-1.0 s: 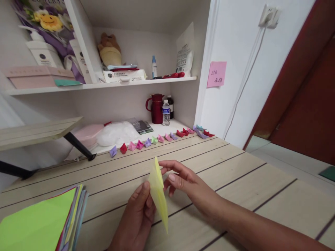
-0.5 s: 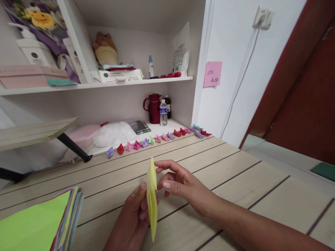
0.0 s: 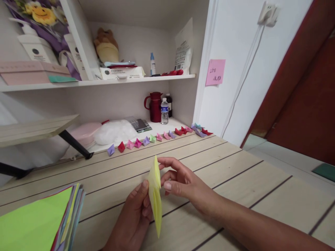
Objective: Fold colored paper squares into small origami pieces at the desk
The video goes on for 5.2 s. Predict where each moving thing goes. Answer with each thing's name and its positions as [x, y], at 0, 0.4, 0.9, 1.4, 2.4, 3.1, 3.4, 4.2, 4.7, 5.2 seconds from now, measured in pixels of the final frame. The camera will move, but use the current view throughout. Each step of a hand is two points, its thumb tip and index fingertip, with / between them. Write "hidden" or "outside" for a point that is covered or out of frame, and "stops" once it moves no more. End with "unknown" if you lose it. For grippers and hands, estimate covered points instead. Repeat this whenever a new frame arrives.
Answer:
folded yellow origami paper: [155, 195] [161, 197] [162, 192] [146, 184] [148, 187] [152, 191] [161, 208] [174, 198] [174, 203] [174, 214]
left hand: [148, 182]/[146, 201] [153, 183]/[149, 207] [154, 181]/[150, 202] [144, 180]/[142, 192] [143, 180]/[144, 189] [146, 180]/[149, 193] [159, 185]/[163, 190] [170, 193]/[171, 192] [167, 192]/[167, 192] [172, 197]/[164, 177]
right hand: [163, 187]/[159, 162] [162, 188]/[157, 164] [161, 190]/[158, 162] [164, 175]/[156, 169] [162, 195]/[151, 200] [168, 167]/[161, 165] [166, 193]/[161, 186] [166, 172]/[160, 176] [162, 178]/[159, 165] [160, 179]/[159, 173]

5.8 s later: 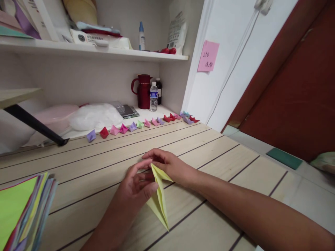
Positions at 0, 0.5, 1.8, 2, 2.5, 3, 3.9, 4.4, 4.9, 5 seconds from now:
folded yellow origami paper: [159, 195] [162, 196] [166, 216] [167, 211] [167, 224] [172, 231] [185, 242] outside outside outside
left hand: [159, 181]/[151, 162] [157, 185]/[154, 164] [152, 199]/[160, 196] [152, 200]/[160, 198] [150, 233]/[160, 216] [153, 225]/[159, 216] [153, 244]/[175, 221] outside/[178, 229] outside outside
right hand: [148, 164]/[144, 162] [148, 168]/[142, 166] [172, 231]/[159, 191] [176, 220]/[165, 190] [178, 223]/[156, 203] [182, 218]/[170, 210] outside/[181, 228] outside/[180, 245] outside outside

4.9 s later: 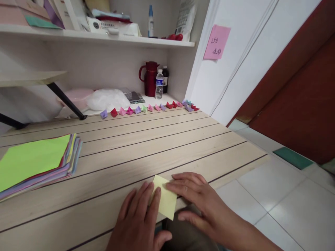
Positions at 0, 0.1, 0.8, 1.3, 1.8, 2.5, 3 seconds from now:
left hand: [163, 227]/[160, 193] [160, 220]/[160, 191] [157, 209]/[159, 199] [151, 204]/[155, 198] [150, 205]/[154, 197] [156, 210]/[153, 199] [152, 204]/[153, 197]
right hand: [177, 219]/[166, 185] [177, 214]/[165, 184] [176, 221]/[168, 198] [178, 215]/[169, 199] [175, 198]/[169, 195] [175, 191]/[170, 193] [175, 192]/[173, 194]

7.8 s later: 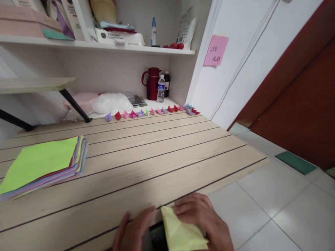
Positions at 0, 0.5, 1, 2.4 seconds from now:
folded yellow origami paper: [181, 231] [174, 214] [169, 202] [169, 192]

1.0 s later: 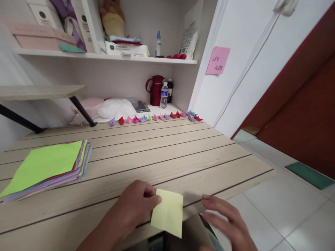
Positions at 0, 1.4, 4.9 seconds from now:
folded yellow origami paper: [169, 212] [169, 201] [166, 174]
left hand: [158, 199]/[155, 209] [158, 210]/[158, 214] unknown

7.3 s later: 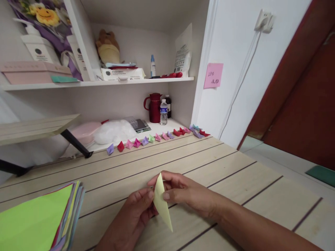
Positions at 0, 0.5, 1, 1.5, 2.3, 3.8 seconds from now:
folded yellow origami paper: [162, 201] [158, 202] [162, 200] [162, 200] [167, 200] outside
left hand: [157, 190]/[167, 192] [157, 189]/[168, 193] [159, 189]/[168, 194] [159, 189]/[168, 191] [161, 190]/[162, 201] outside
right hand: [162, 200]/[150, 187] [165, 200]/[152, 184] [166, 201]/[152, 183] [164, 201]/[152, 184] [163, 197]/[153, 176] outside

